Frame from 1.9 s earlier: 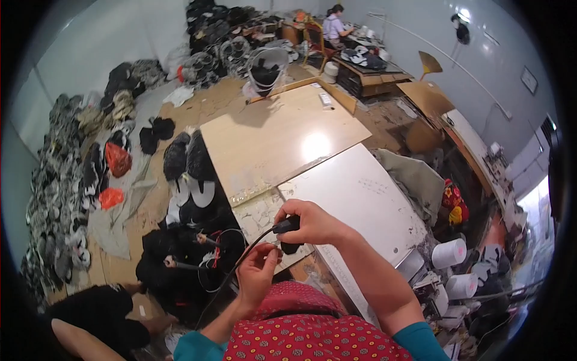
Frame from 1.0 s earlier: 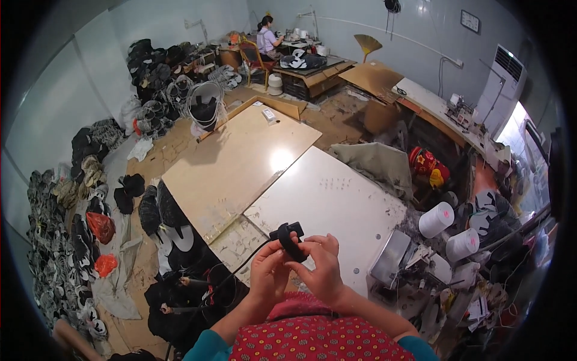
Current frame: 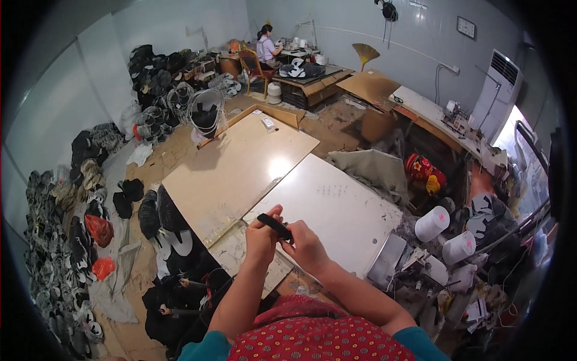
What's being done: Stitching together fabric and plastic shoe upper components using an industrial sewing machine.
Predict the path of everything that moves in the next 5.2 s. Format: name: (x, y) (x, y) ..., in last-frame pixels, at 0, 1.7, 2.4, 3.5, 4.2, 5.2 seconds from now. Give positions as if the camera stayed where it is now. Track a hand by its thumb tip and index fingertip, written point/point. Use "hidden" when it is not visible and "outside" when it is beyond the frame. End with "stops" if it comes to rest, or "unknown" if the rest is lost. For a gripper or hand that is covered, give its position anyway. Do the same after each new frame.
left hand: (279, 218)/(282, 211) (357, 244)/(359, 242) (320, 266)/(323, 260) (387, 319)/(405, 309) (368, 318)/(385, 307) (374, 349)/(381, 351)
right hand: (282, 243)/(288, 229) (356, 228)/(359, 223) (374, 311)/(384, 300) (397, 322)/(387, 313) (367, 332)/(371, 326) (337, 339)/(352, 301)

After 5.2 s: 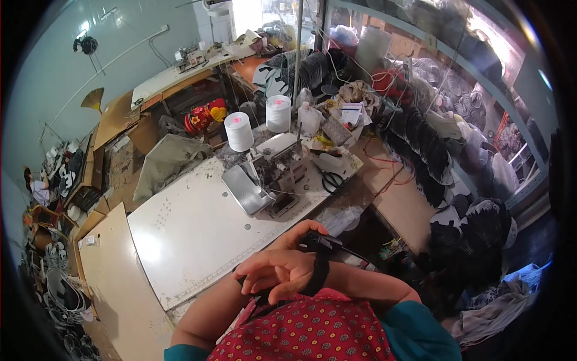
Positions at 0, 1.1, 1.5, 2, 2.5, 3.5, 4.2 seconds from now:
left hand: (317, 247)/(326, 237) (318, 277)/(330, 253) (320, 273)/(330, 256) (305, 251)/(315, 243) (332, 255)/(332, 243) (191, 229)/(200, 225) (274, 311)/(275, 312)
right hand: (274, 293)/(239, 264) (260, 308)/(251, 307) (266, 298)/(255, 287) (329, 179)/(322, 177) (316, 191)/(312, 189) (379, 157)/(370, 156) (360, 255)/(362, 253)

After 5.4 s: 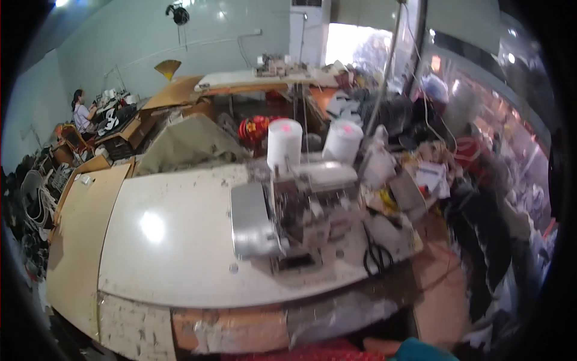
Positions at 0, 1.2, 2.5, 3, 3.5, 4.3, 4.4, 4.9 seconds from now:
red tie string: (442, 266) (442, 266) (424, 282) (440, 242) stops
stack of black and grey shoe uppers: hidden hidden hidden hidden (521, 214) (438, 282) (354, 293) (276, 328)
black and grey shoe upper with handwriting: hidden hidden hidden hidden (499, 264) (459, 291) (392, 286) (290, 323)
left hand: outside (235, 212)/(232, 209) (267, 294)/(269, 290) (278, 291)/(282, 286) (284, 301)/(286, 296) (279, 307)/(285, 287) (256, 304)/(272, 286) (243, 328)/(240, 309)
right hand: (358, 339)/(361, 338) (428, 287)/(423, 288) (434, 286)/(433, 285) (510, 251)/(513, 267) (479, 239)/(493, 242) (414, 321)/(428, 308) (345, 342)/(357, 327) (309, 303)/(312, 279)

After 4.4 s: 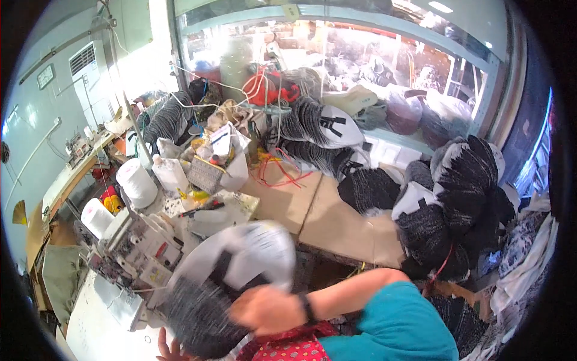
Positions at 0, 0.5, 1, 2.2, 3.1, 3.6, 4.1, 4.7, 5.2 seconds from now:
stack of black and grey shoe uppers: (230, 287) (210, 352) (205, 355) (201, 357) stops
black and grey shoe upper with handwriting: (239, 262) (195, 353) (188, 350) (179, 360) stops
left hand: (161, 354)/(167, 333) outside (151, 350)/(148, 346) (156, 327)/(137, 328) (157, 341)/(140, 337) (158, 321)/(141, 314) (64, 330)/(63, 331) (80, 327)/(75, 328) (58, 323)/(58, 324)
right hand: (255, 331)/(248, 313) (200, 324)/(181, 307) (201, 337)/(178, 330) (69, 258)/(67, 254) (63, 280)/(60, 276) (114, 342)/(110, 343) outside outside outside

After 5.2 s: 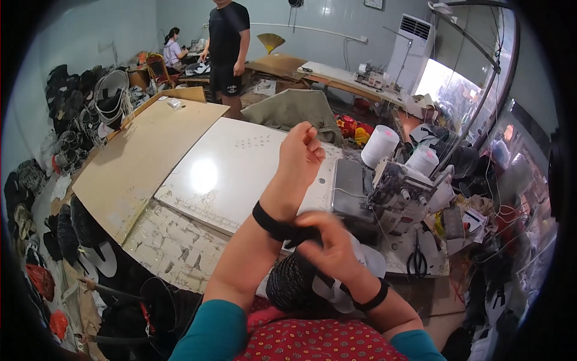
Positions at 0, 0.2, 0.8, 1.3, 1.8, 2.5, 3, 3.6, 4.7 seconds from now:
black and grey shoe upper with handwriting: (343, 269) (343, 269) (343, 269) (343, 269) (345, 267) (350, 214) (352, 187) (354, 191) (358, 201)
left hand: (309, 126)/(308, 126) (300, 121)/(298, 123) (308, 150)/(308, 148) (317, 168)/(320, 166) (338, 194)/(334, 190) (318, 182)/(329, 194) (327, 177)/(322, 183) (338, 218)/(348, 216) (335, 179)/(342, 182)
right hand: (306, 243)/(307, 220) (337, 203)/(323, 196) (298, 263)/(289, 253) (371, 234)/(370, 231) (343, 261)/(351, 251) (366, 219)/(362, 216) (358, 228)/(361, 217) (363, 227)/(363, 221) (359, 246)/(357, 239)

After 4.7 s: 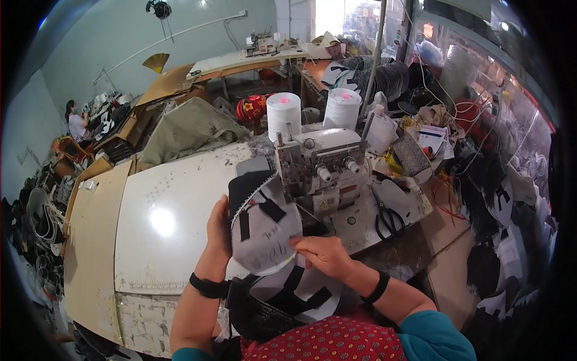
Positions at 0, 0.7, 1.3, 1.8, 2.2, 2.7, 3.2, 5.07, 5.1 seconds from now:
black and grey shoe upper with handwriting: (261, 221) (250, 215) (245, 180) (213, 225) (204, 231) stops
black and grey shoe upper: (298, 291) (298, 291) (282, 299) (273, 269) (262, 214) (250, 213) (255, 204) (251, 219) (251, 218)
left hand: (235, 197)/(245, 196) (239, 220)/(244, 229) (242, 190)/(242, 201) (198, 236)/(184, 232) (239, 199)/(247, 193) (237, 213)/(239, 225) (262, 242)/(275, 232) (252, 235)/(257, 249) (257, 236)/(260, 248)
right hand: (303, 251)/(296, 246) (297, 226)/(295, 215) (310, 267)/(306, 248) (335, 232)/(344, 224) (297, 213)/(294, 209) (297, 228)/(291, 216) (298, 233)/(296, 227) (298, 224)/(297, 213) (300, 225)/(298, 214)

